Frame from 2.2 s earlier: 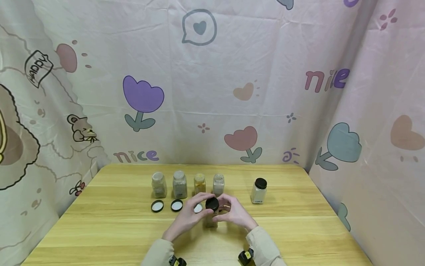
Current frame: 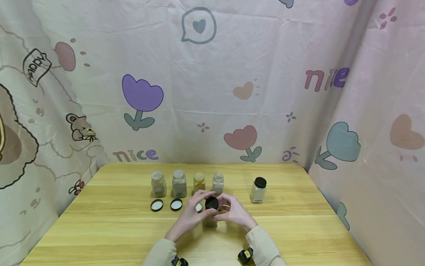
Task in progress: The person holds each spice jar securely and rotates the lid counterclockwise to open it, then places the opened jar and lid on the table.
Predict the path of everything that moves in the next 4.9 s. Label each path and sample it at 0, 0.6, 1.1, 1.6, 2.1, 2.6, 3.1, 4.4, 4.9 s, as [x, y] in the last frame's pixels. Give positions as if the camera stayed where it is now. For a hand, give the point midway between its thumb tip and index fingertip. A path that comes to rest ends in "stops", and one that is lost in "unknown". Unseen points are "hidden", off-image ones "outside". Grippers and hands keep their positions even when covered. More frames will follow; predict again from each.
glass jar of brown spice: [211, 216] [211, 217] [211, 217] [211, 217] [211, 217] [211, 216] [213, 214] [229, 210] [235, 204]
black lid of brown spice jar: [212, 203] [212, 203] [212, 204] [211, 204] [211, 204] [208, 202] [206, 203] [208, 208] [211, 212]
left hand: [211, 204] [210, 205] [213, 205] [211, 206] [214, 205] [210, 205] [206, 206] [208, 212] [213, 215]
right hand: [208, 214] [208, 213] [208, 213] [208, 213] [207, 213] [208, 214] [211, 214] [227, 211] [232, 205]

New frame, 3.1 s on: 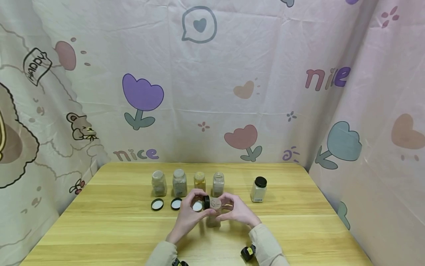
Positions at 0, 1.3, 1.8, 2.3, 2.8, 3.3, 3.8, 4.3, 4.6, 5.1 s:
glass jar of brown spice: [214, 214] [230, 210] [235, 204] [237, 198] [237, 193] [236, 188] stops
black lid of brown spice jar: [207, 202] [208, 208] [211, 212] [214, 212] [215, 212] [219, 213] [222, 207] [226, 205] [230, 205] [232, 205]
left hand: [206, 205] [208, 211] [213, 214] [216, 215] [217, 216] [219, 216] [220, 209] [225, 207] [228, 208] [231, 206]
right hand: [212, 213] [227, 210] [232, 204] [234, 197] [235, 192] [235, 186] [239, 182] [249, 172] [256, 171] [269, 172]

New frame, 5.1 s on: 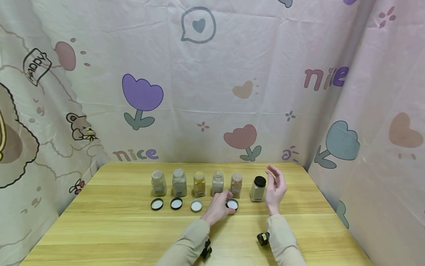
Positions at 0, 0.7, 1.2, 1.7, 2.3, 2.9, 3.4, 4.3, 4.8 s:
black-lidded jar of white spice: [258, 188] [258, 188] [258, 188] [258, 189] [259, 189] [258, 194] [257, 202] [242, 211] [230, 213]
left hand: [230, 206] [232, 207] [230, 207] [226, 208] [223, 211] [219, 212] [215, 211] [210, 206] [211, 204]
right hand: [268, 171] [261, 171] [256, 178] [256, 184] [253, 189] [254, 194] [253, 203] [238, 212] [224, 215]

